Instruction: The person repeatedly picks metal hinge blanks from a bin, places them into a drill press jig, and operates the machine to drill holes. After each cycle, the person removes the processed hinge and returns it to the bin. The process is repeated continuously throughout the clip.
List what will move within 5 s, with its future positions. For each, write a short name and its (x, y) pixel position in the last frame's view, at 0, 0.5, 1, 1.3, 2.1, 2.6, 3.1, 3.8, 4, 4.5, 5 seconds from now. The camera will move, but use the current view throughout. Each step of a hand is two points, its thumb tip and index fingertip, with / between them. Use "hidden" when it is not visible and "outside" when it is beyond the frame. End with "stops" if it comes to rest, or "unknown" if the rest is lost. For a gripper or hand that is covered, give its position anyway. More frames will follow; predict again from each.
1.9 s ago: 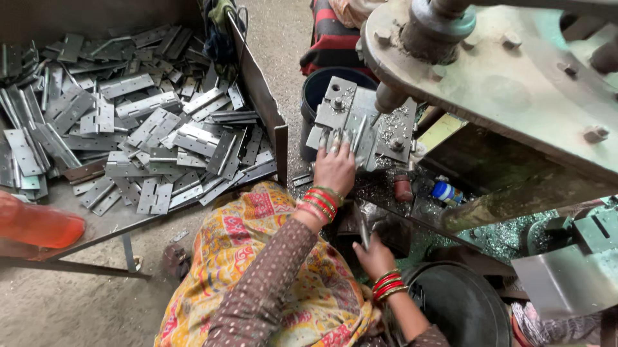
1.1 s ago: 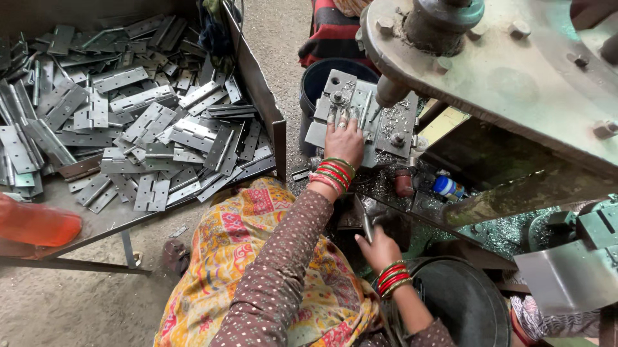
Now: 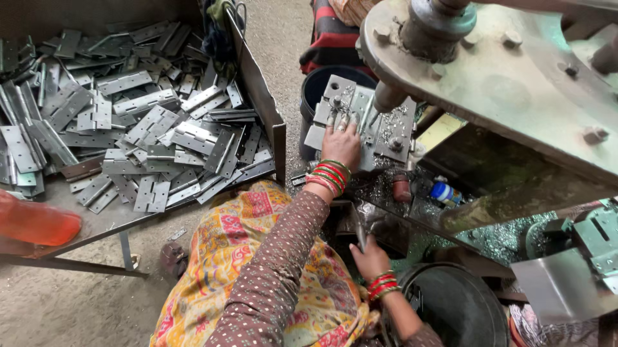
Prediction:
steel butt hinge: (365, 112) (368, 100) stops
steel butt hinge: (224, 152) (224, 152) (224, 152) (227, 145) (276, 121) (278, 124) (279, 122) (343, 145) (349, 144) (359, 137) (358, 134)
drill press lever handle: (361, 236) (357, 232) (372, 222) (371, 222) (367, 221) (368, 223) (367, 217) (367, 227) (367, 223) (367, 224) (359, 233)
left hand: (353, 139)/(353, 135) (357, 126)/(356, 127) (254, 148)/(235, 136) (221, 162)/(209, 151) (256, 137)/(254, 130) (257, 139)/(256, 131) (259, 143)/(260, 135) (324, 163)/(308, 148) (342, 168)/(328, 144) (359, 163)/(352, 146) (352, 157)/(349, 146)
right hand: (351, 242)/(366, 241) (351, 241)/(361, 239) (361, 234)/(374, 238) (359, 234)/(371, 237) (359, 235)/(374, 236) (357, 236)/(372, 238) (359, 236)/(373, 235) (357, 238)/(373, 238) (357, 238)/(376, 237) (358, 236)/(375, 235) (352, 241)/(367, 236)

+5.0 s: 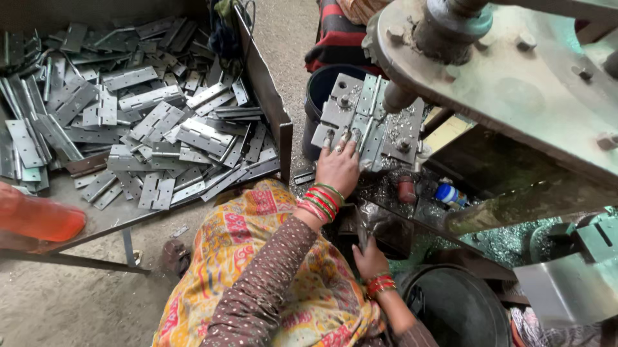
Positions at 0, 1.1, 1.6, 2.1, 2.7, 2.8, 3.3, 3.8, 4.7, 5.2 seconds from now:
steel butt hinge: (365, 137) (369, 119) (372, 105) (367, 115) (361, 168) (348, 148) (349, 132) (365, 138) (369, 125) (370, 114)
drill press lever handle: (362, 235) (356, 237) (361, 236) (372, 226) (372, 227) (370, 230) (370, 227) (370, 231) (360, 234) (356, 235)
left hand: (358, 160)/(356, 149) (360, 147)/(359, 141) (364, 128)/(361, 128) (360, 145)/(358, 146) (356, 153)/(346, 146) (348, 147)/(336, 140) (358, 141)/(338, 118) (363, 157)/(358, 147) (360, 153)/(356, 147) (362, 144)/(362, 135)
right hand: (355, 243)/(370, 239) (349, 247)/(359, 248) (354, 245)/(366, 246) (364, 235)/(380, 233) (362, 237)/(377, 237) (361, 236)/(377, 234) (360, 235)/(377, 231) (360, 240)/(375, 236) (352, 246)/(363, 244) (352, 246)/(362, 243)

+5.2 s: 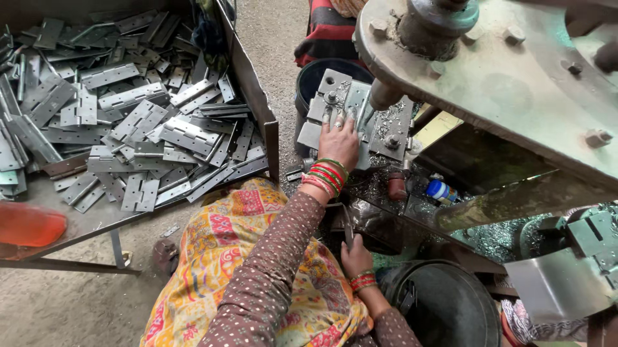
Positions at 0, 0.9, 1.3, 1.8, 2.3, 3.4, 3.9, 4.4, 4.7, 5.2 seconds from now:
steel butt hinge: (360, 108) (362, 95) (362, 95) (362, 95) (362, 95) (362, 95) (362, 95) hidden hidden hidden
steel butt hinge: (220, 147) (220, 147) (222, 136) (215, 133) (350, 148) (353, 136) (355, 138) (356, 124) (360, 113) (362, 109)
drill press lever handle: (349, 231) (354, 225) (363, 221) (365, 221) (362, 229) (359, 223) (356, 235) (350, 232) (364, 226) (360, 232)
left hand: (353, 139)/(353, 130) (338, 139)/(339, 127) (239, 141)/(216, 134) (213, 142)/(208, 127) (360, 189)/(361, 170) (349, 162)/(346, 151) (351, 158)/(345, 148) (347, 153)/(345, 144) (351, 145)/(350, 138) (350, 137)/(351, 132)
right hand: (344, 242)/(355, 239) (346, 239)/(358, 234) (352, 234)/(365, 238) (354, 233)/(367, 234) (352, 242)/(368, 242) (350, 240)/(367, 239) (349, 244)/(362, 236) (342, 243)/(353, 242) (353, 240)/(369, 241) (351, 245)/(368, 246)

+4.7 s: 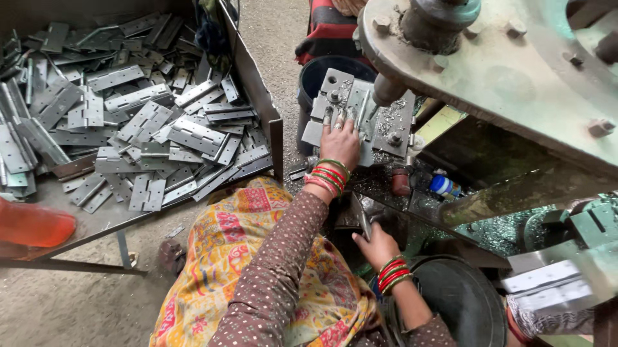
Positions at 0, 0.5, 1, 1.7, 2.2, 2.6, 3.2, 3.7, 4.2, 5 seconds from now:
steel butt hinge: (360, 112) (362, 109) (363, 99) (356, 151) (325, 133) (347, 147) (355, 135) (356, 119) (360, 109) (366, 99)
drill press lever handle: (366, 225) (362, 231) (353, 231) (364, 230) (363, 226) (363, 229) (352, 231) (352, 231) (362, 226) (356, 232)
left hand: (352, 143)/(351, 138) (350, 136)/(352, 131) (355, 122)/(352, 120) (363, 167)/(347, 159) (367, 142)/(352, 129) (356, 163)/(338, 136) (353, 159)/(344, 146) (351, 143)/(348, 136) (357, 136)/(353, 132) (356, 127)/(354, 127)
right hand: (355, 239)/(371, 240) (353, 244)/(370, 244) (347, 241)/(360, 236) (353, 239)/(370, 238) (354, 238)/(369, 238) (353, 239)/(369, 238) (343, 242)/(353, 241) (350, 239)/(360, 239) (354, 237)/(369, 240) (351, 242)/(363, 241)

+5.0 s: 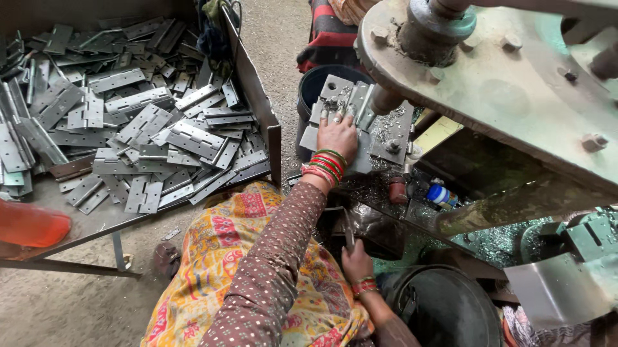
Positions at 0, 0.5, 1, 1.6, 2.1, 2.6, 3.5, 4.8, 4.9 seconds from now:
steel butt hinge: (195, 140) (195, 140) (201, 136) (210, 149) (304, 113) (337, 140) (351, 140) (361, 114) (362, 113)
drill press lever handle: (350, 236) (361, 226) (367, 223) (364, 223) (361, 229) (360, 228) (359, 230) (358, 234) (350, 235)
left hand: (352, 132)/(351, 131) (270, 145)/(261, 131) (199, 141)/(178, 106) (199, 152)/(190, 141) (308, 141)/(301, 140) (323, 167)/(340, 153) (347, 164)/(343, 149) (354, 141)/(353, 135) (355, 140)/(352, 135)
right hand: (344, 245)/(356, 245) (351, 240)/(364, 243) (357, 238)/(367, 242) (353, 236)/(364, 240) (352, 241)/(366, 245) (350, 240)/(364, 240) (350, 243)/(365, 242) (349, 244)/(365, 246) (344, 244)/(355, 244)

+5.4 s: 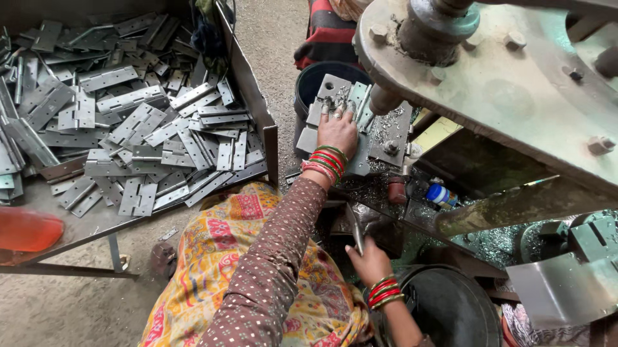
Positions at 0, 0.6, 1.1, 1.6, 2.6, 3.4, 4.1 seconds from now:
steel butt hinge: (360, 104) (353, 127) (353, 138) (342, 144) (353, 122) (361, 115) (356, 110)
left hand: (351, 128)/(351, 123) (345, 164)/(344, 155) (363, 151)/(351, 147) (352, 167)/(334, 151) (349, 147)/(346, 135) (354, 144)/(350, 138) (348, 145)/(346, 140)
right hand: (349, 246)/(362, 247) (348, 244)/(365, 245) (350, 242)/(364, 243) (348, 242)/(362, 244) (351, 244)/(365, 244) (346, 248)/(355, 248) (339, 243)/(350, 243)

